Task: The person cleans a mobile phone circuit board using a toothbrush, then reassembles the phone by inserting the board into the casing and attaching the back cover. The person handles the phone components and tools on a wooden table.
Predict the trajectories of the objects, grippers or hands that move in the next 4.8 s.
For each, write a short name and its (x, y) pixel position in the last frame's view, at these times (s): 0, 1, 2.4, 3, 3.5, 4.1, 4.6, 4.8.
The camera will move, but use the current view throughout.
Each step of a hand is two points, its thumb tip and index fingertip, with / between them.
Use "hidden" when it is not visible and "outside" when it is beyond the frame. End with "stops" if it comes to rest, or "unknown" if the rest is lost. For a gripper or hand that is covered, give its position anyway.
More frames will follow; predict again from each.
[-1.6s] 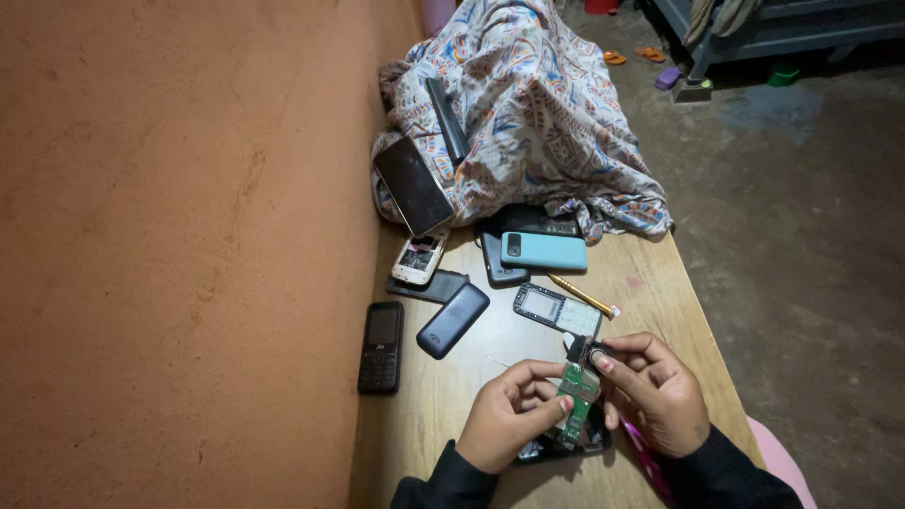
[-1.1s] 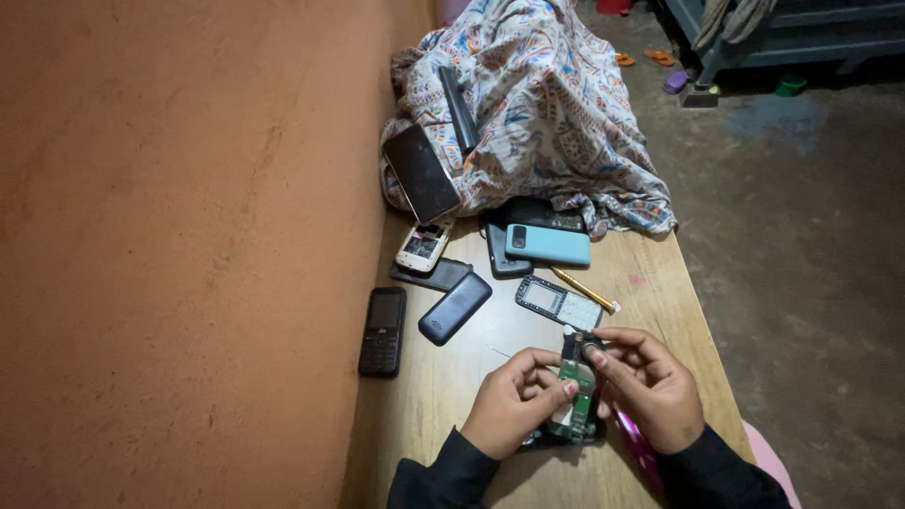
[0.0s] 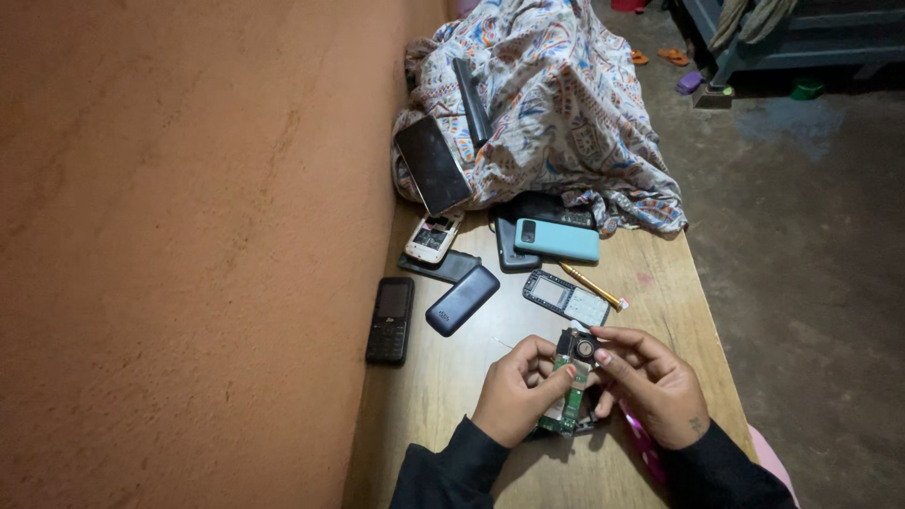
green phone circuit board with screen and keypad: (570, 379) (576, 386) (567, 393) (570, 388) (573, 401) (570, 396) (582, 394) (584, 390)
left hand: (571, 372)/(563, 365) (573, 365)/(569, 370) (571, 378)/(572, 362) (575, 375)/(566, 357) (555, 356)/(579, 364) (552, 362)/(557, 348) (556, 361)/(567, 345) (554, 359)/(567, 340)
right hand: (606, 359)/(594, 335) (603, 368)/(596, 335) (606, 372)/(595, 347) (608, 372)/(594, 340) (606, 374)/(592, 345) (604, 378)/(594, 337) (601, 370)/(596, 337) (604, 370)/(600, 339)

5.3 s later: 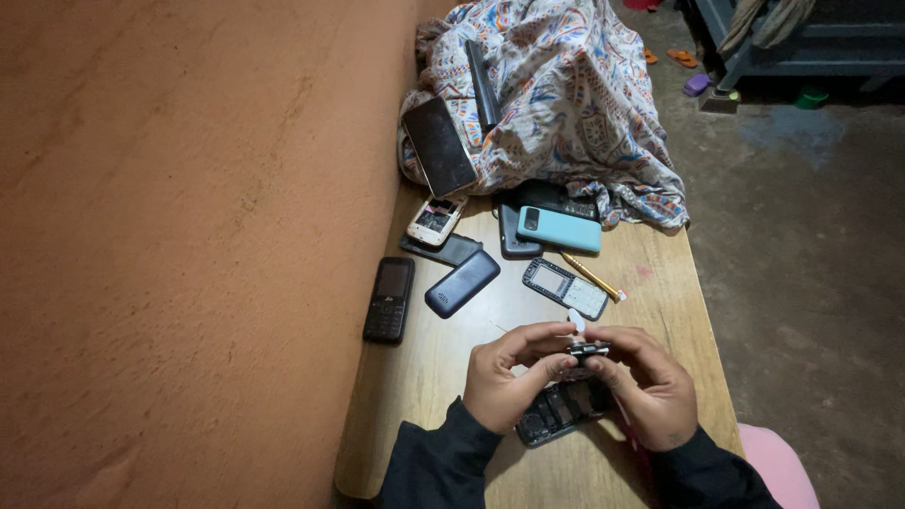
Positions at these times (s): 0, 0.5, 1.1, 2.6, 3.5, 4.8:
green phone circuit board with screen and keypad: (584, 358) (584, 365) (600, 345) (617, 348) (614, 372) (597, 362)
black phone back casing: (561, 410) (561, 410) (555, 413) (540, 361) (555, 391) (549, 406)
left hand: (565, 360)/(566, 325) (563, 356)/(563, 330) (558, 463)/(517, 390) (542, 351)/(531, 339) (557, 380)/(551, 356) (533, 365)/(572, 341)
right hand: (598, 364)/(594, 334) (598, 370)/(597, 349) (609, 358)/(615, 337) (639, 336)/(634, 319) (614, 383)/(623, 363) (599, 392)/(592, 390)

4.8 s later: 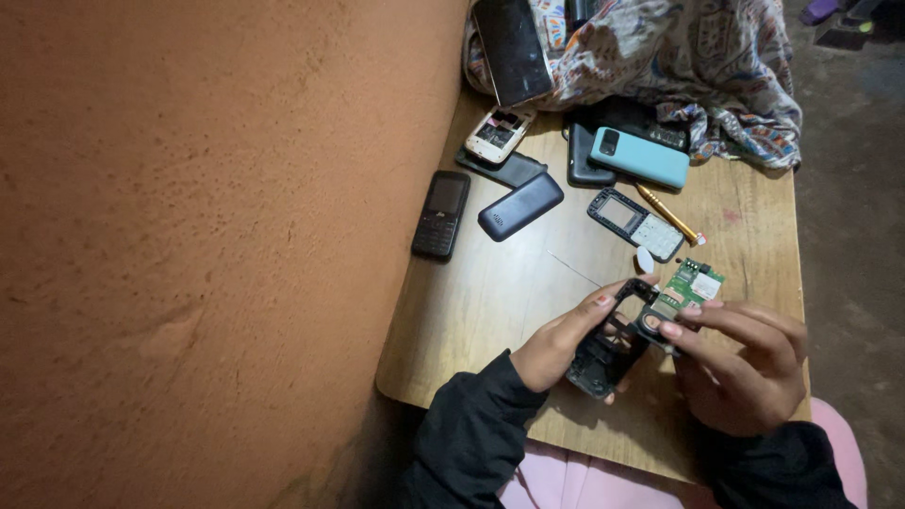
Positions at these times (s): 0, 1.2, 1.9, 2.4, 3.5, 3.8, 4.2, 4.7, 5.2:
green phone circuit board with screen and keypad: (680, 301) (687, 303) (637, 321) (634, 326) (545, 301) (529, 314) (538, 314) (536, 315) (528, 290)
black phone back casing: (614, 339) (624, 322) (590, 341) hidden (582, 353) (619, 350) (594, 362) (611, 366) (559, 323)
left hand: (602, 295)/(646, 278) (617, 318)/(624, 280) (664, 339)/(624, 280) (599, 319)/(627, 275) (500, 294)/(519, 246) (496, 279)/(511, 250) (492, 280)/(519, 252) (492, 283)/(521, 256) (497, 281)/(536, 255)
right hand: (672, 333)/(671, 328) (719, 289)/(716, 269) (637, 346)/(656, 308) (642, 364)/(656, 323) (611, 363)/(605, 327) (631, 366)/(635, 326) (591, 383)/(615, 339) (598, 394)/(638, 327) (557, 351)/(578, 288)

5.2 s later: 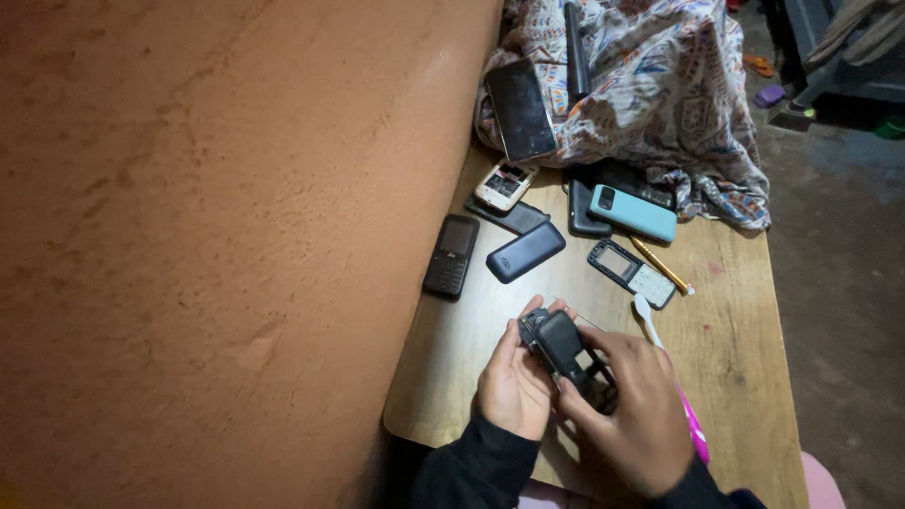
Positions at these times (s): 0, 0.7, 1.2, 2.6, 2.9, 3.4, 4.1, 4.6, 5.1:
green phone circuit board with screen and keypad: (534, 331) (573, 368) (578, 371) (579, 373) (583, 374) (579, 380) hidden hidden hidden
black phone back casing: (573, 361) (561, 356) (563, 357) (559, 358) (560, 355) (557, 356) (552, 355) (557, 360) (588, 358)
left hand: (506, 322)/(540, 299) (512, 331)/(545, 300) (516, 331)/(551, 301) (504, 327)/(543, 298) (511, 329)/(548, 301) (504, 330)/(548, 299) (549, 342)/(547, 303) (565, 357)/(539, 304) (607, 371)/(538, 309)
right hand: (567, 389)/(587, 328) (552, 379)/(571, 325) (556, 387)/(572, 331) (552, 388)/(573, 328) (553, 386)/(569, 324) (557, 385)/(567, 328) (560, 400)/(556, 343) (565, 399)/(575, 343) (599, 380)/(602, 340)

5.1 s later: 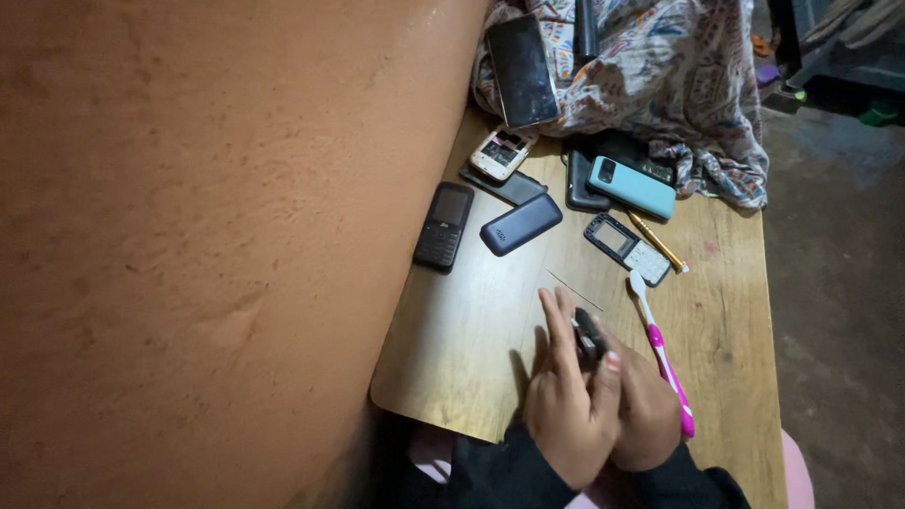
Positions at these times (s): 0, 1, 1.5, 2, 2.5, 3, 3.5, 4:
green phone circuit board with screen and keypad: hidden (630, 390) (653, 384) (655, 404) (655, 411) (640, 393) (650, 397) (646, 400)
black phone back casing: (591, 342) (631, 365) (650, 374) (655, 380) (657, 382) (627, 389) (638, 396) (635, 399)
left hand: (612, 357)/(540, 288) (650, 372)/(645, 344) (666, 385)/(661, 349) (679, 389)/(664, 358) (673, 391)/(669, 358) (633, 350)/(614, 342) (640, 376)/(632, 323) (636, 386)/(631, 326)
right hand: (595, 364)/(601, 323) (624, 398)/(603, 374) (671, 400)/(637, 368) (678, 387)/(638, 384) (674, 390)/(640, 389) (642, 367)/(611, 369) (660, 359)/(625, 375) (658, 363)/(621, 375)

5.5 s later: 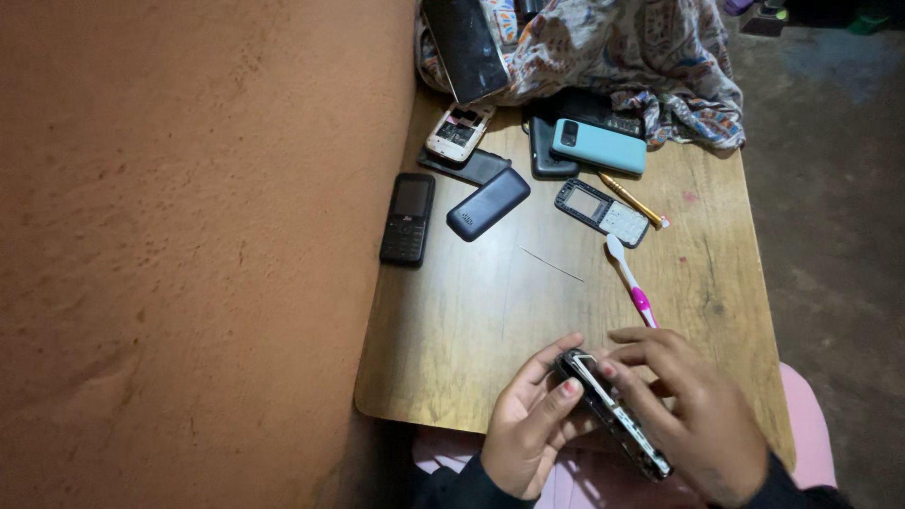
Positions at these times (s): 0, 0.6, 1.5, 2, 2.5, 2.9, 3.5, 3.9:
green phone circuit board with screen and keypad: (618, 410) (633, 411) (665, 413) (655, 414) (647, 402) (643, 400) (637, 404) (637, 394)
black phone back casing: (608, 417) (631, 430) (652, 440) (640, 426) (632, 415) (633, 414) (627, 413) (625, 399)
left hand: (570, 382)/(575, 339) (594, 397)/(599, 352) (645, 435)/(631, 374) (656, 449)/(630, 363) (649, 449)/(614, 349) (661, 441)/(620, 345) (658, 438)/(585, 333) (647, 428)/(594, 336)
right hand: (614, 375)/(609, 355) (650, 448)/(616, 377) (687, 455)/(658, 398) (676, 465)/(650, 378) (675, 452)/(639, 368) (675, 452)/(638, 367) (661, 434)/(632, 373) (658, 430)/(644, 368)

